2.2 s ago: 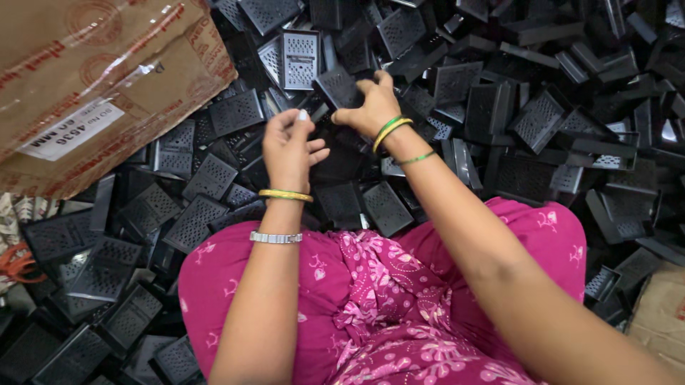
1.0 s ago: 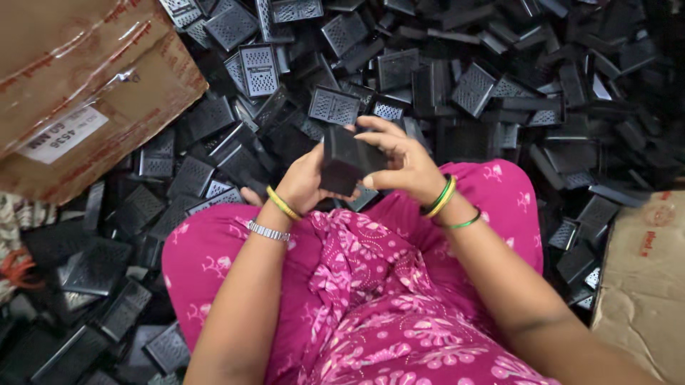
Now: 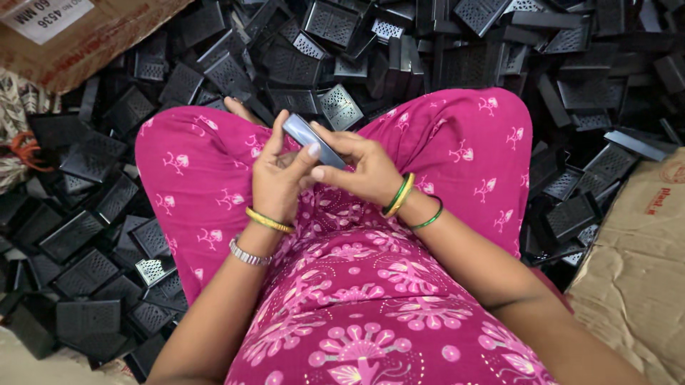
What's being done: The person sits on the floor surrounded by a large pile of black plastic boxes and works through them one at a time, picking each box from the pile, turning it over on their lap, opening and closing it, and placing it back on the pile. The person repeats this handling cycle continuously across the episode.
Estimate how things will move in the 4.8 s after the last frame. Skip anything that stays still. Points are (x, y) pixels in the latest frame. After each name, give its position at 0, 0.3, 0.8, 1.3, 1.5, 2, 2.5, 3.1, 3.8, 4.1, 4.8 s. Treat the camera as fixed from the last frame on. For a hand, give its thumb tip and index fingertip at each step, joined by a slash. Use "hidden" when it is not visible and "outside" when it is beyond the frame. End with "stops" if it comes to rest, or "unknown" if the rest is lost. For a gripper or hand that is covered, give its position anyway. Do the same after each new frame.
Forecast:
black plastic box: (314, 141) (325, 170) (341, 217) (332, 202) stops
black plastic box: hidden hidden hidden hidden (403, 48) (408, 25) (387, 32) (359, 189) stops
black plastic box: hidden hidden hidden hidden hidden (298, 53) (280, 27) (310, 85) (334, 71) (332, 65) (320, 69)
left hand: (311, 150)/(288, 113) (295, 168)/(300, 149) (335, 200)/(331, 193) (321, 132)/(311, 121) (290, 76)/(277, 63) (305, 62)/(295, 44) (288, 36)/(271, 20) (300, 88)/(303, 82) unknown
right hand: (321, 173)/(314, 128) (339, 178)/(317, 151) (326, 156)/(323, 144) (351, 110)/(360, 74) (415, 43)/(404, 28) (410, 25)/outside (379, 30)/outside (331, 89)/(320, 69) (326, 72)/(324, 52) (329, 66)/(327, 46) (322, 101)/(326, 53)

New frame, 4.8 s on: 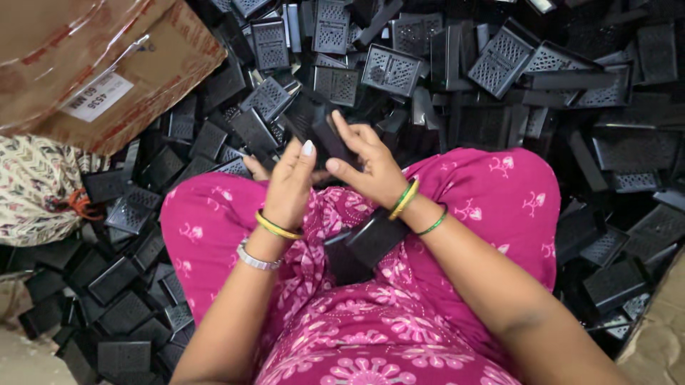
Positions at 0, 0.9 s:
black plastic box: (330, 134) (314, 195)
left hand: (306, 146)/(313, 125) (306, 188)/(296, 166)
right hand: (332, 167)/(336, 118) (328, 224)/(315, 182)

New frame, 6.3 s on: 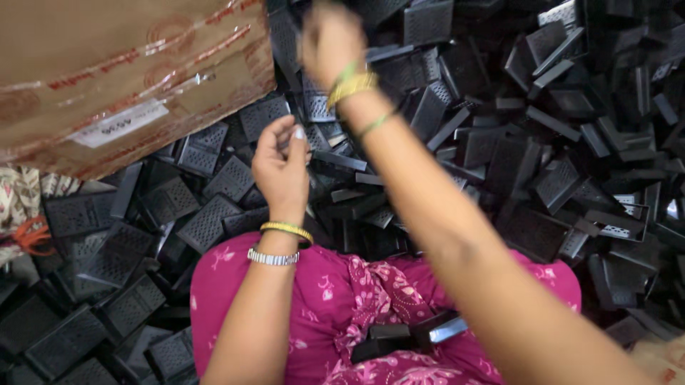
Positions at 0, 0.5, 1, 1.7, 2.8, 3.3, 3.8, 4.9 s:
black perforated box half: hidden hidden hidden (380, 112) (302, 158) (320, 147) (319, 132) (411, 325)
black plastic box half: hidden hidden hidden hidden (315, 26) (447, 39) hidden hidden
left hand: (298, 134)/(292, 124) (295, 135)/(292, 127) (303, 134)/(300, 128) (314, 137)/(309, 129) (272, 122)/(296, 133) (276, 121)/(310, 124) (299, 116)/(310, 105) (392, 314)/(397, 288)
right hand: (290, 40)/(300, 33) (332, 144)/(323, 119) (319, 42)/outside (380, 140)/(397, 102) (305, 42)/(307, 31) (465, 20)/(438, 24) unknown

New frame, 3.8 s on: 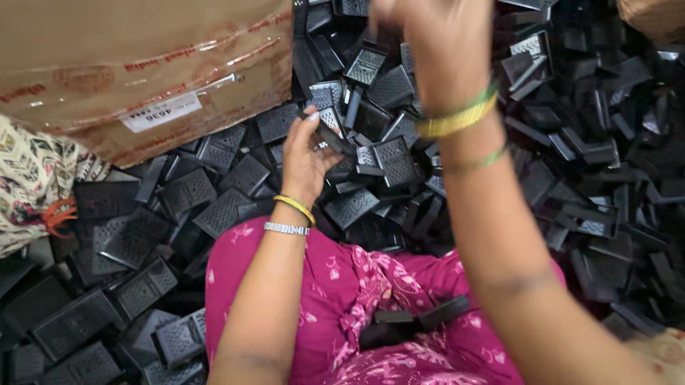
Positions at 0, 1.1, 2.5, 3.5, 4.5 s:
black plastic box: (393, 319) (393, 319) (387, 293) (462, 337) hidden
black plastic box: (444, 312) hidden (478, 306) (505, 378) hidden
black perforated box half: (327, 134) (412, 304) (447, 289) (486, 336) hidden
left hand: (312, 118)/(320, 112) (394, 291)/(398, 270) (397, 304)/(376, 273) (462, 364)/(429, 288) (396, 280)/(389, 250)

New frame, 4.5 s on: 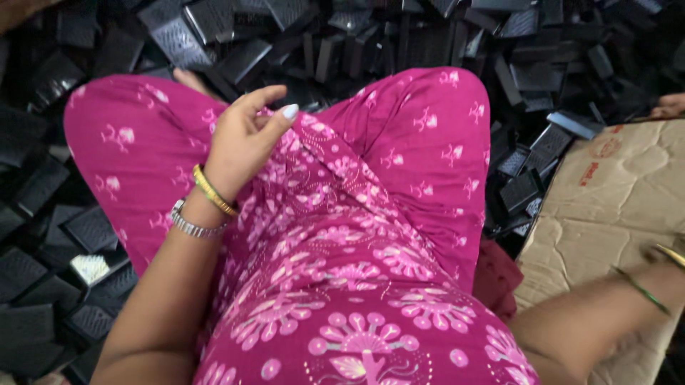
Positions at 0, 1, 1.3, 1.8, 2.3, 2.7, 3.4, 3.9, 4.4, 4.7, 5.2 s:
black plastic box: hidden (254, 69) (305, 36) (333, 8) (350, 16) (348, 4) (284, 64) (275, 80) (295, 150) (319, 178) (313, 167)
black plastic box half: hidden hidden hidden hidden outside outside (272, 77) (265, 90) hidden hidden hidden
left hand: (291, 112)/(284, 89) (260, 97)/(241, 67) (167, 28)/outside unknown

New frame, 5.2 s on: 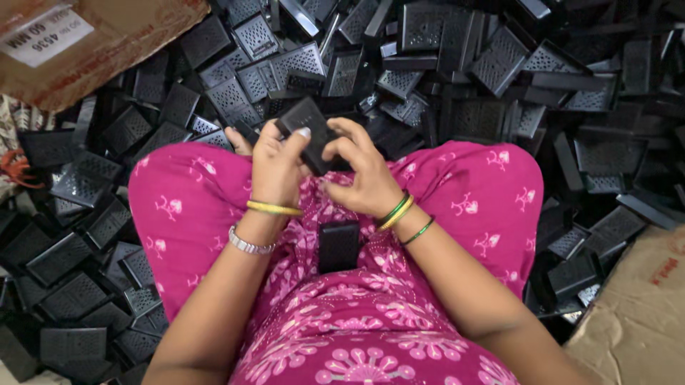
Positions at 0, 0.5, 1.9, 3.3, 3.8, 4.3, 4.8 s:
black plastic box: (308, 134) (386, 84) (315, 149) (341, 256) stops
black plastic box half: hidden hidden hidden (392, 134) (397, 104) (364, 121) (430, 59)
left hand: (306, 128)/(309, 119) (302, 57)/(287, 40) (305, 157)/(281, 120) (337, 224)/(335, 210) (335, 151)/(324, 128) (359, 76)/(354, 97) outside
right hand: (328, 183)/(331, 158) (369, 111)/(409, 60) (335, 175)/(321, 140) (377, 159)/(382, 138) (401, 119)/(418, 119) (362, 148)/(380, 82) (414, 80)/(430, 63)

